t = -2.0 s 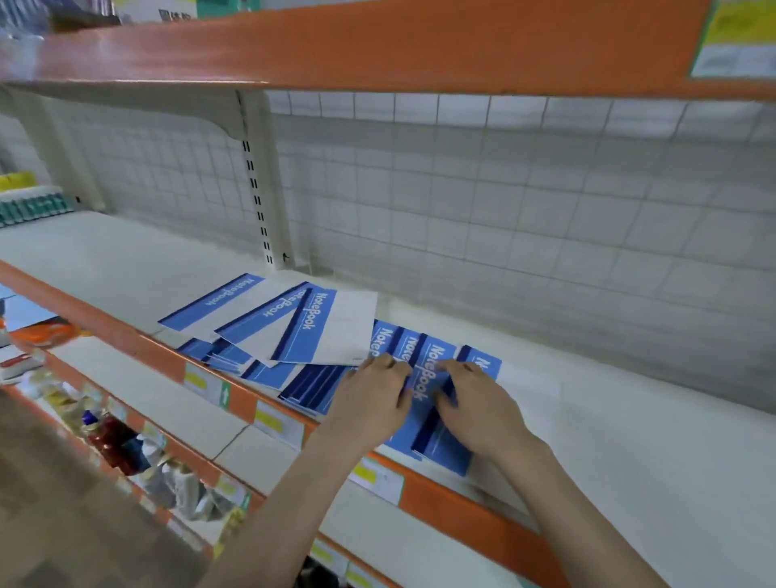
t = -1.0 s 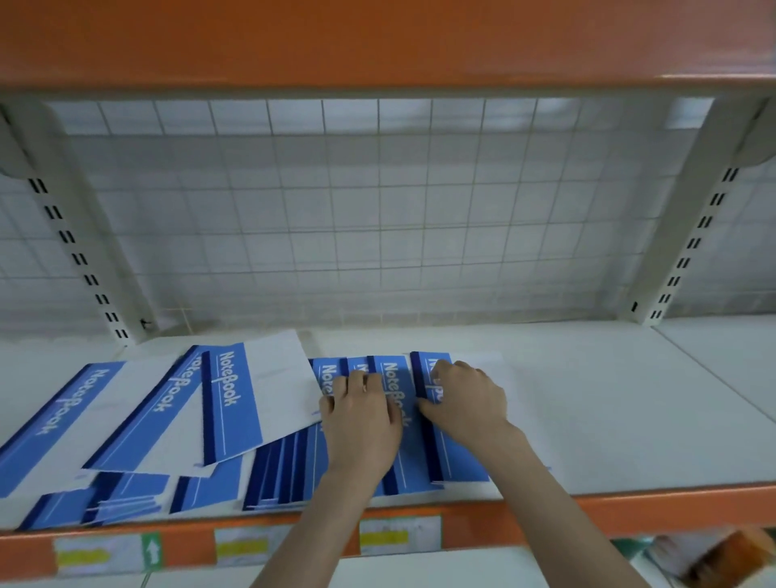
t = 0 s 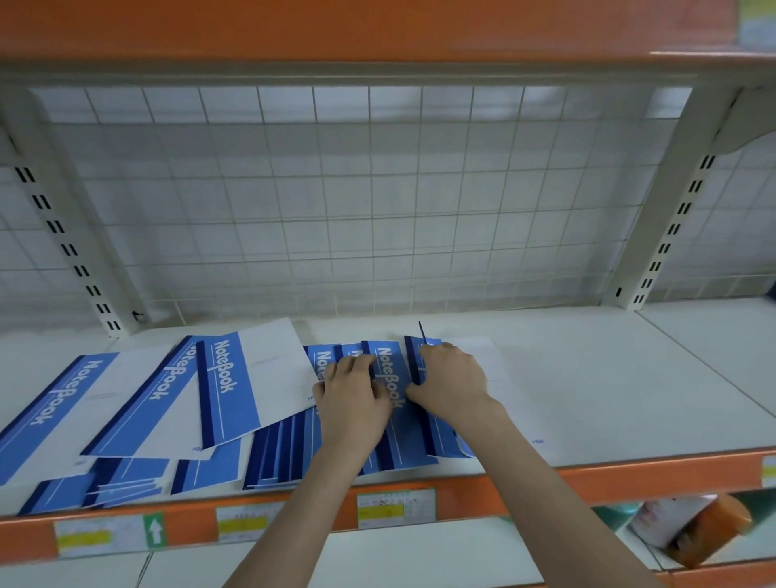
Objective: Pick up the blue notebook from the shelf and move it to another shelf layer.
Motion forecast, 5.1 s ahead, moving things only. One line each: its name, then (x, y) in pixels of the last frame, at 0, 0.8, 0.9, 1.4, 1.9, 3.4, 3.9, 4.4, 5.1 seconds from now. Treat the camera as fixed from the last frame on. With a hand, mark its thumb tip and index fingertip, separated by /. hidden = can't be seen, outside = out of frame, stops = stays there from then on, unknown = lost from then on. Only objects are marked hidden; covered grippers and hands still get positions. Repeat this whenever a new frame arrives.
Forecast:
bunch of blue and white notebooks: (475, 402) (427, 398) (427, 399) (428, 398) (409, 368) (581, 387) outside outside outside
left hand: (372, 378)/(371, 350) (359, 391)/(372, 346) (356, 389)/(373, 346) (397, 367)/(375, 351) (371, 347)/(361, 318) (521, 351)/(524, 360) outside outside outside
right hand: (410, 381)/(424, 372) (366, 368)/(373, 351) (366, 374)/(373, 354) (398, 383)/(387, 346) (455, 353)/(453, 356) (632, 380)/(628, 403) outside outside outside

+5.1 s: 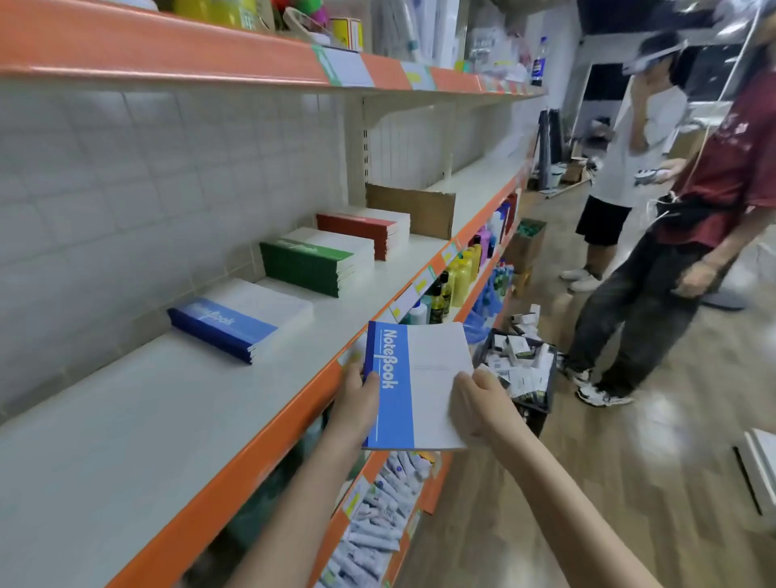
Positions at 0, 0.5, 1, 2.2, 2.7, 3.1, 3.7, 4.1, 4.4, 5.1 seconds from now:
bunch of blue and white notebooks: (418, 386) (356, 322) (284, 298) (258, 288) (256, 293) (259, 291) (254, 293) hidden hidden hidden
left hand: (373, 369)/(382, 364) (313, 317)/(320, 318) (235, 308)/(245, 309) (199, 328)/(209, 333) (196, 334)/(211, 332) (192, 324)/(216, 334) outside unknown
right hand: (461, 373)/(467, 392) (391, 309)/(396, 324) (313, 288)/(319, 299) (265, 282)/(270, 292) (254, 296)/(259, 296) (256, 289)/(260, 280) (89, 428)/(31, 420) outside unknown

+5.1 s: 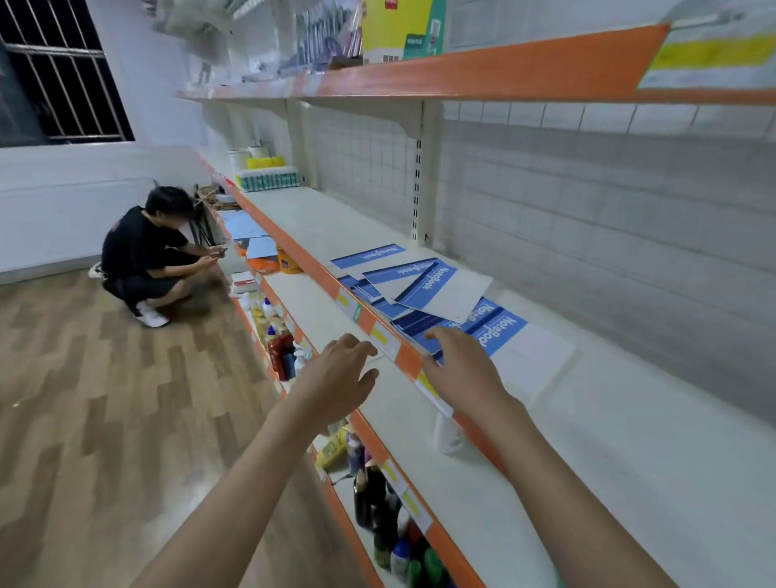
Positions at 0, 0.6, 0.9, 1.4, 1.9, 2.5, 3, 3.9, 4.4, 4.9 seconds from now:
bunch of blue and white notebooks: (445, 290) (445, 290) (445, 290) (451, 302) (440, 291) (422, 287) (421, 291) (457, 319) (448, 316) (449, 316)
left hand: (377, 364)/(376, 343) (408, 304)/(413, 294) (420, 278)/(428, 272) (409, 270)/(419, 265) (413, 279)/(410, 266) (416, 250)/(409, 261) (411, 268)/(415, 261) (440, 284)/(445, 281) (438, 277)/(438, 285) (437, 284)/(445, 284)
right hand: (425, 348)/(425, 331) (442, 303)/(448, 292) (443, 280)/(451, 273) (406, 277)/(435, 277) (444, 264)/(455, 255) (405, 253)/(418, 242) (405, 257)/(414, 248) (485, 321)/(499, 311) (439, 264)/(451, 256) (448, 277)/(452, 267)

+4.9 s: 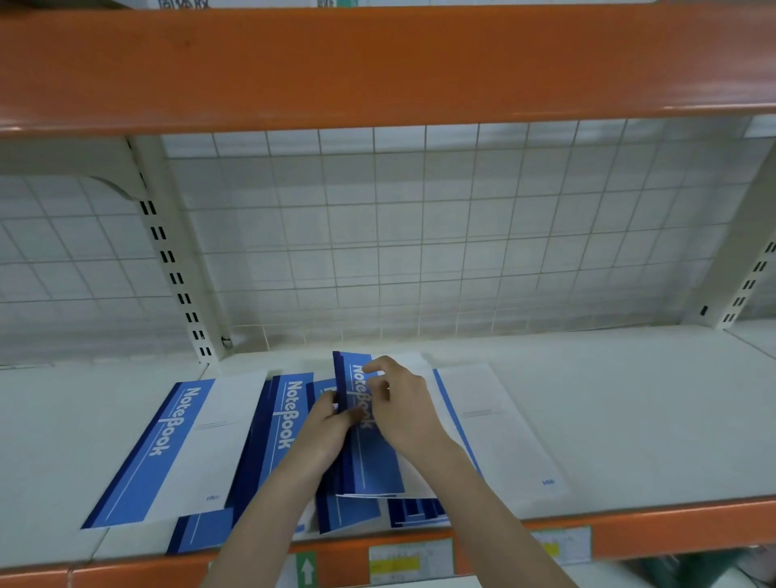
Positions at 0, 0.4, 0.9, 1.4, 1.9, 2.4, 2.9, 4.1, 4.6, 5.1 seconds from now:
bunch of blue and white notebooks: (394, 427) (342, 435) (336, 439) (338, 439) (328, 357) (330, 366) (449, 386) outside outside outside
left hand: (360, 401)/(360, 392) (300, 415)/(301, 411) (302, 417)/(303, 414) (307, 410)/(303, 411) (290, 355)/(289, 335) (320, 392)/(303, 364) (398, 360)/(402, 380) outside outside outside
right hand: (382, 384)/(367, 367) (405, 406)/(428, 387) (380, 379)/(372, 355) (318, 385)/(315, 373) (378, 337)/(363, 332) (370, 372)/(362, 357) (496, 369)/(482, 396) outside outside outside

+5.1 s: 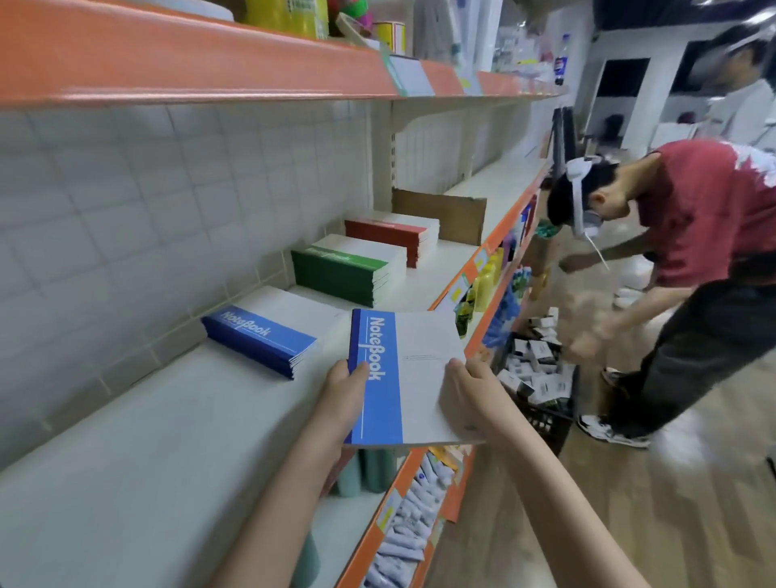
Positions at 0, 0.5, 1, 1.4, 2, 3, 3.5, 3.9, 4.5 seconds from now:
bunch of blue and white notebooks: (410, 377) (369, 300) (325, 285) (299, 297) (294, 306) (293, 307) (293, 307) hidden hidden
left hand: (365, 361)/(380, 366) (319, 304)/(333, 309) (261, 309)/(276, 317) (233, 323)/(252, 332) (229, 337)/(249, 346) (217, 337)/(197, 342) (78, 494)/(20, 503) outside unknown
right hand: (454, 359)/(451, 381) (387, 285)/(399, 298) (323, 278)/(344, 284) (294, 287)/(304, 298) (297, 291)/(300, 304) (287, 289)/(287, 277) (149, 418)/(118, 407) outside unknown

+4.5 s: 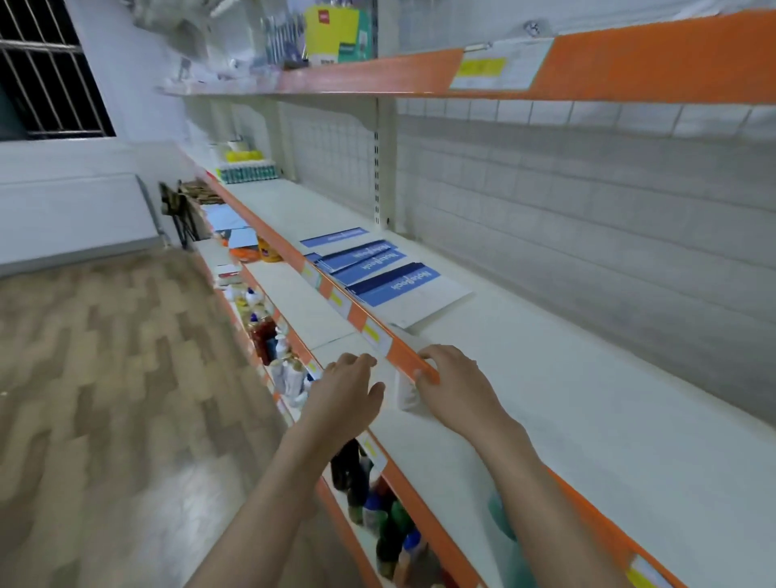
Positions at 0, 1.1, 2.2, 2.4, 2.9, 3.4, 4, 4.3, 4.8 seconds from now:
bunch of blue and white notebooks: (412, 292) (412, 292) (408, 300) (408, 299) (405, 297) (396, 289) (401, 292) (399, 290) (381, 266)
left hand: (380, 378)/(373, 355) (358, 272)/(365, 265) (379, 264)/(394, 265) (380, 264)/(395, 264) (379, 270)/(396, 261) (380, 263)/(395, 260) (371, 261)/(386, 262) (372, 260)/(386, 261) (377, 238)/(379, 246)
right hand: (418, 367)/(414, 359) (374, 267)/(385, 263) (391, 271)/(399, 271) (386, 268)/(396, 273) (384, 268)/(396, 270) (389, 261)/(402, 229) (376, 269)/(387, 265) (377, 264)/(382, 255) (365, 245)/(378, 226)

